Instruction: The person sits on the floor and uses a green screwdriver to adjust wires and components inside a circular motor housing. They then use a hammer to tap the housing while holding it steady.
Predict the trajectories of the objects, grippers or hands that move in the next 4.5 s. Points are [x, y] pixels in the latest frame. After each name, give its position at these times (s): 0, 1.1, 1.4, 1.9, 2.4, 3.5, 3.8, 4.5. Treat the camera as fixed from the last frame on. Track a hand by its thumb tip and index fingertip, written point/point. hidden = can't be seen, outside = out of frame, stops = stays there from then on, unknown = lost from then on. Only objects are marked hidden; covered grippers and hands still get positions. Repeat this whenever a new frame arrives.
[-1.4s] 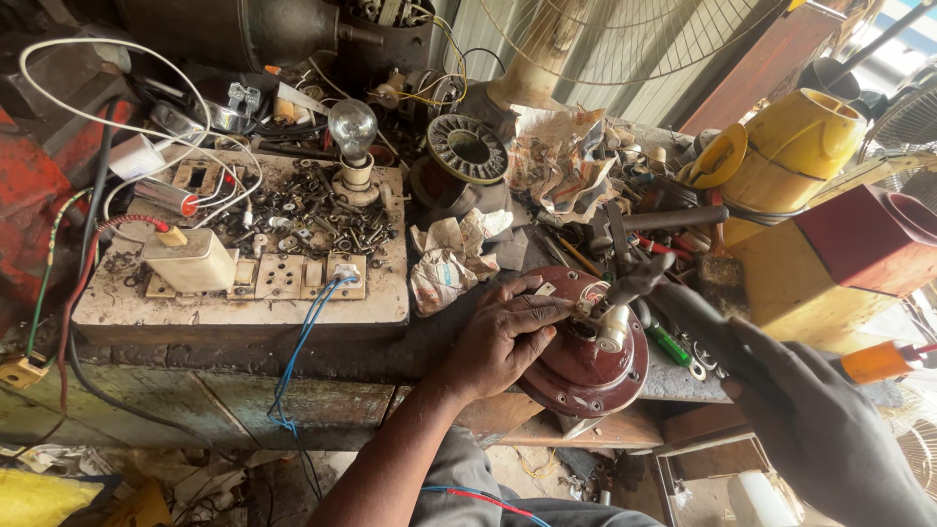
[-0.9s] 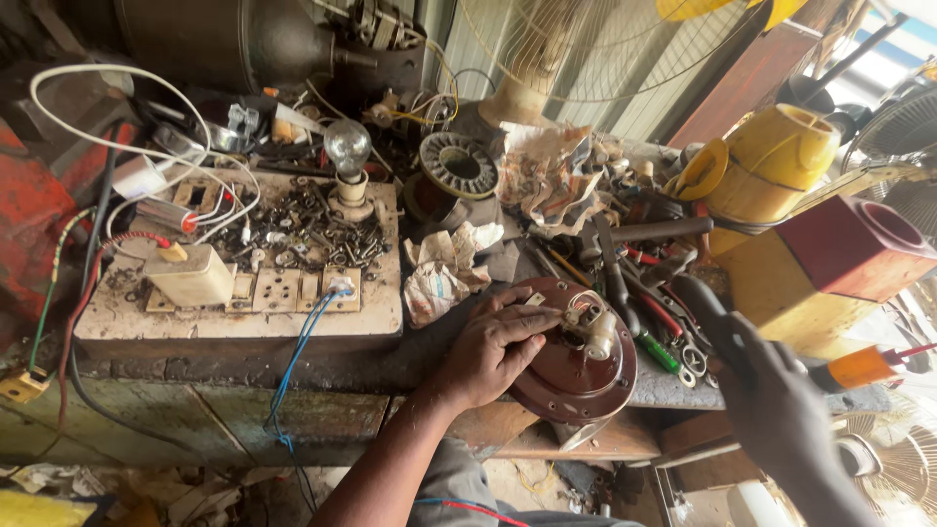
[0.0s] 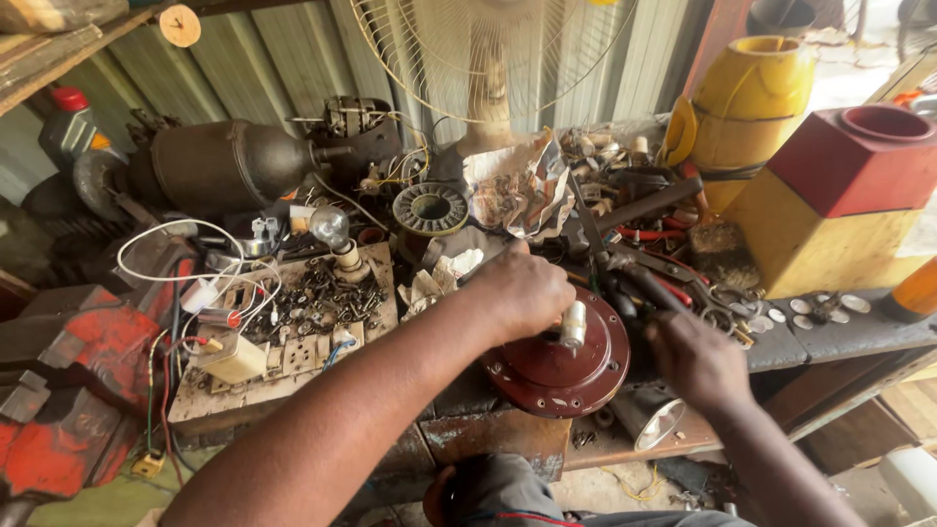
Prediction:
dark-handled hammer: [666, 303] [670, 323] stops
left hand: [555, 309]/[545, 314] [557, 315]/[562, 304] [557, 312]/[553, 313] [585, 320]/[534, 302] [559, 308]/[556, 307] [558, 307]/[557, 299] [552, 320]/[548, 308] [566, 314]/[541, 311]
right hand: [650, 331]/[659, 328] [620, 342]/[623, 307] [620, 345]/[620, 309] [619, 345]/[619, 309] [616, 344]/[617, 308] stops

